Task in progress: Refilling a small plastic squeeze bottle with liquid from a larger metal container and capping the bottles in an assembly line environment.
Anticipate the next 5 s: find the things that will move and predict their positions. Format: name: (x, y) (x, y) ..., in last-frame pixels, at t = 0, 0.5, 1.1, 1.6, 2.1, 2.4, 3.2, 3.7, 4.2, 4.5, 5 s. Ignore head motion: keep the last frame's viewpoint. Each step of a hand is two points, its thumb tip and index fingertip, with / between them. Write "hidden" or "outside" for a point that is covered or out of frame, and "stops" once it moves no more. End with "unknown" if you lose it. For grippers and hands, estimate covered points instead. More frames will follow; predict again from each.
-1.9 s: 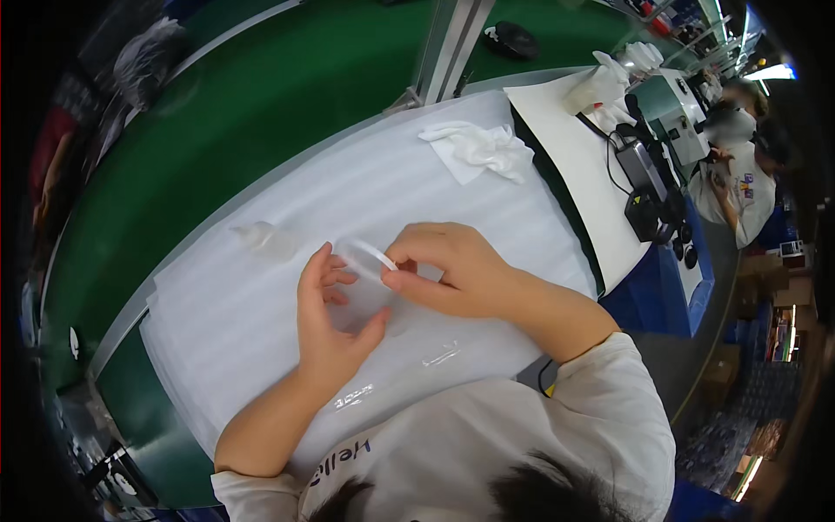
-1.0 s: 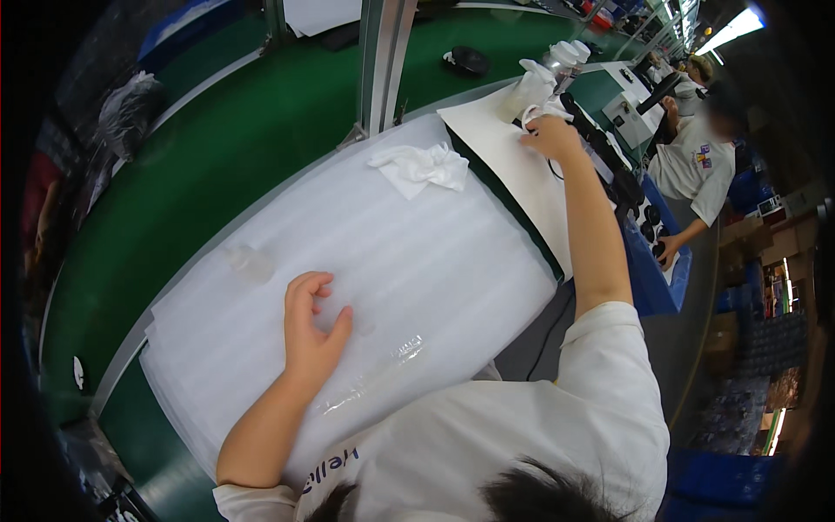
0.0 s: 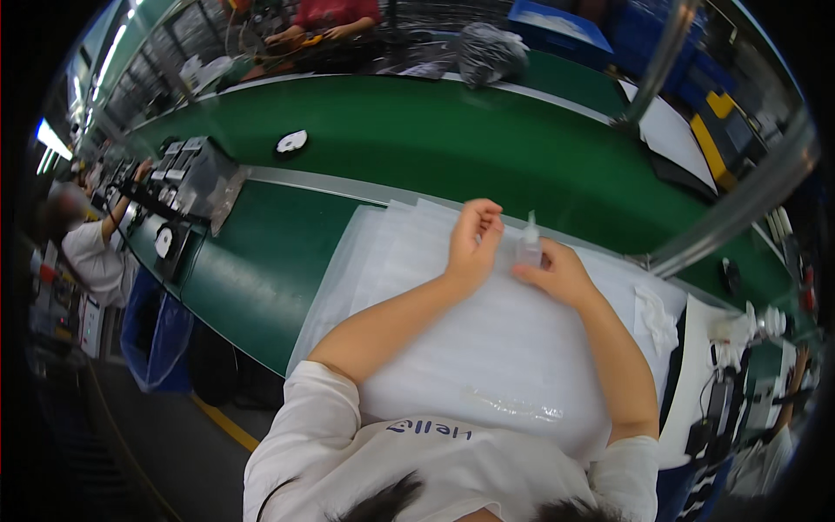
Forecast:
translucent plastic squeeze bottle: (528, 253) (560, 241) (569, 242) (575, 249) (578, 261) (584, 275) (552, 251) (557, 275) (538, 273) (507, 269) (490, 268)
pointed nozzle cap: (531, 231) (582, 204) (618, 227) (626, 235) (624, 239) (622, 243) (564, 221) (541, 237) (520, 251) (508, 259) (488, 254)
left hand: (499, 224)/(498, 209) (538, 296)/(535, 250) (536, 285)/(535, 237) (537, 293)/(531, 245) (543, 314)/(536, 271) (548, 331)/(546, 298) (543, 281)/(552, 262) (547, 300)/(548, 276) (538, 294)/(543, 263) (511, 291)/(517, 258) (496, 288)/(502, 259)
right hand: (518, 284)/(523, 252) (556, 258)/(530, 232) (579, 283)/(579, 231) (587, 293)/(589, 234) (589, 291)/(580, 239) (586, 303)/(577, 250) (616, 244)/(581, 229) (775, 241)/(755, 225) (806, 319)/(812, 320) (784, 313)/(789, 310) (766, 302)/(776, 305)

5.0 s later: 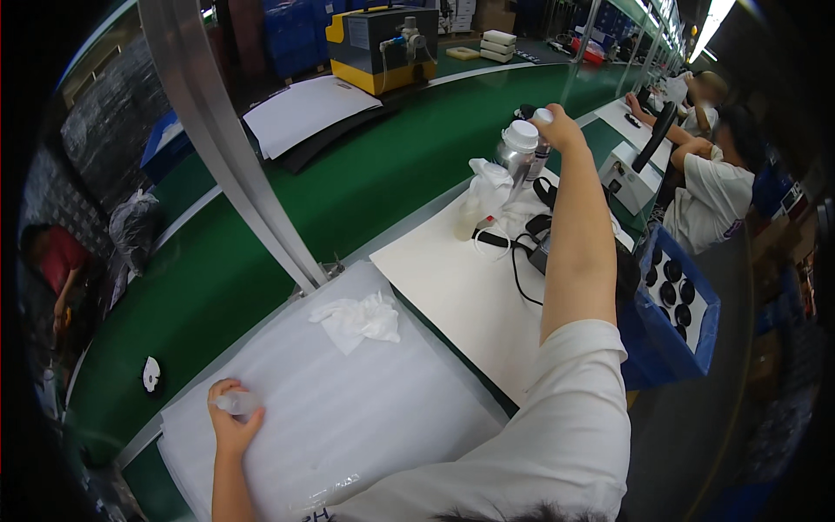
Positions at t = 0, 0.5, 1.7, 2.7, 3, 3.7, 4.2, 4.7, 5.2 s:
translucent plastic squeeze bottle: (243, 405) (239, 399) (228, 418) stops
labeled aluminum bottle: (538, 150) (563, 139) outside (283, 513) (274, 518) (282, 517) (286, 499) (283, 520) hidden
white screw cap: (544, 119) (593, 114) outside (233, 517) (254, 465) (195, 462) (280, 489) stops
translucent inner stopper: hidden hidden hidden hidden hidden (256, 487) (276, 487) (245, 514) hidden
left hand: (260, 414)/(239, 393) (260, 414)/(236, 387) outside/(248, 518) outside/(248, 486) outside/(236, 494) outside/(253, 493) (322, 516)/(248, 488) outside/(243, 502) outside/(263, 510)
right hand: (528, 122)/(546, 109) (576, 107)/(602, 109) outside outside/(163, 514) (180, 443)/(145, 384) (235, 482)/(173, 491) (312, 394)/(302, 380) outside outside/(228, 521)

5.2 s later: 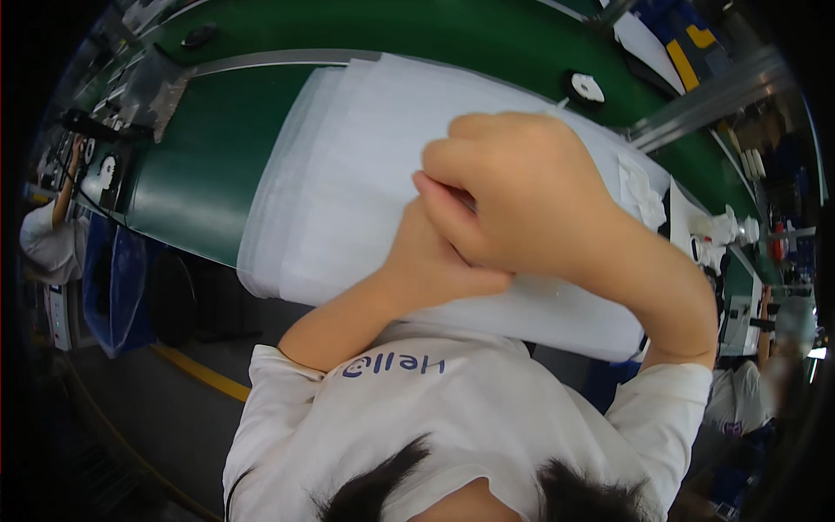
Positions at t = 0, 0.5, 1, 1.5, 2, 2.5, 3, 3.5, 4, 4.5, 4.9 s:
labeled aluminum bottle: hidden hidden hidden hidden hidden hidden hidden (489, 279) (497, 241) (497, 246) (497, 250)
left hand: (508, 269)/(498, 220) (484, 280)/(495, 209) (500, 283)/(500, 251) (502, 285)/(498, 248) (503, 292)/(504, 247) (499, 285)/(496, 247) (519, 298)/(513, 257) (522, 303)/(524, 251) (516, 272)/(512, 231) (517, 292)/(514, 250) (517, 296)/(518, 251)
right hand: (446, 184)/(472, 189) (436, 183)/(462, 191) (457, 213)/(478, 213) (476, 219)/(499, 226) (448, 226)/(475, 231) (470, 250)/(490, 263) (492, 239)/(508, 251) (492, 231)/(518, 249) (489, 227)/(506, 230) (481, 236)/(512, 249) (500, 239)/(526, 251)

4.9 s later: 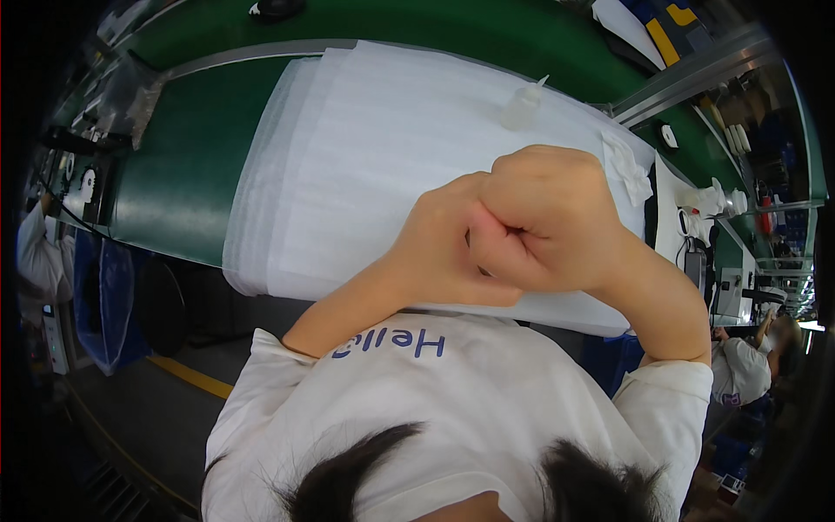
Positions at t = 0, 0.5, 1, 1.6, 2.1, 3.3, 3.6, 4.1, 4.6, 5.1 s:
translucent plastic squeeze bottle: (521, 110) (521, 110) (521, 110) (521, 110) (521, 110) (433, 74) (462, 19) (468, 17) (436, 94) (458, 84)
pointed nozzle cap: (535, 90) (535, 90) (535, 90) (535, 90) (535, 90) (485, 14) outside outside (489, 30) (517, 17)
translucent inner stopper: hidden hidden (524, 220) (621, 206) (608, 232) stops
left hand: (508, 275)/(506, 230) (512, 267)/(512, 195) (509, 270)/(510, 198) (489, 267)/(493, 194) (443, 135)/(432, 87) (465, 84)/(482, 72) (512, 69)/(495, 35) (493, 44)/(473, 2) (400, 141)/(457, 143) (460, 149)/(504, 136)
right hand: (487, 217)/(515, 228) (472, 168)/(484, 164) (548, 224)/(540, 204) (624, 226)/(632, 222) (598, 228)/(612, 228) (444, 11)/(472, 51) outside outside/(494, 1) (439, 46)/(493, 53) (457, 29)/(510, 35)

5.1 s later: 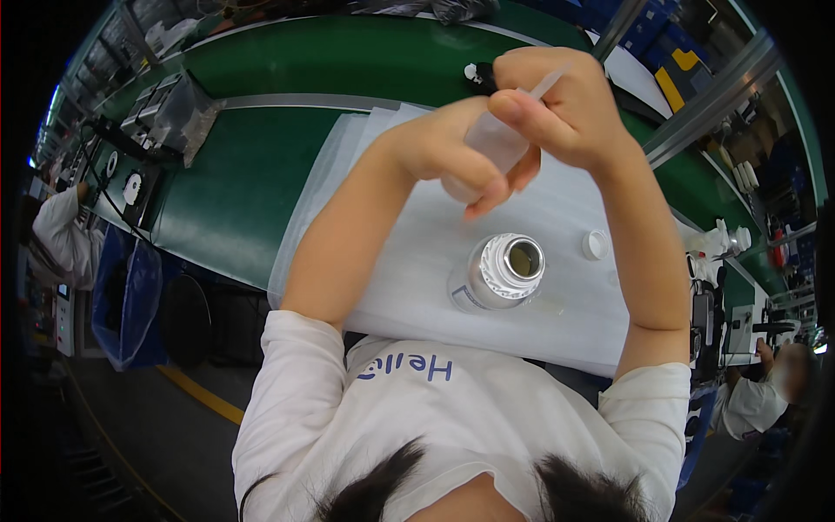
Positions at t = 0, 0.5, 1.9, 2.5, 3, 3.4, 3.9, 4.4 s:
translucent plastic squeeze bottle: (488, 151) (475, 142) (430, 145) (434, 142) (451, 168) (482, 227) (488, 238) (493, 237)
pointed nozzle cap: (532, 97) (531, 79) (524, 186) stops
labeled aluminum bottle: (493, 274) (493, 274) (493, 274) (507, 259) (558, 208) (558, 214) (551, 234) (548, 235)
left hand: (490, 202)/(522, 193) (477, 189)/(490, 178) (457, 161)/(431, 132) (456, 152)/(434, 129) (469, 184)/(455, 155) (482, 247)/(490, 208) (483, 256)/(493, 218) (486, 254)/(494, 218)
right hand: (489, 110)/(527, 111) (503, 86)/(513, 98) (532, 319)/(509, 222) (496, 316)/(499, 235) (564, 259)/(567, 177) (557, 274)/(572, 195) (565, 294)/(568, 213) (566, 296)/(564, 214)

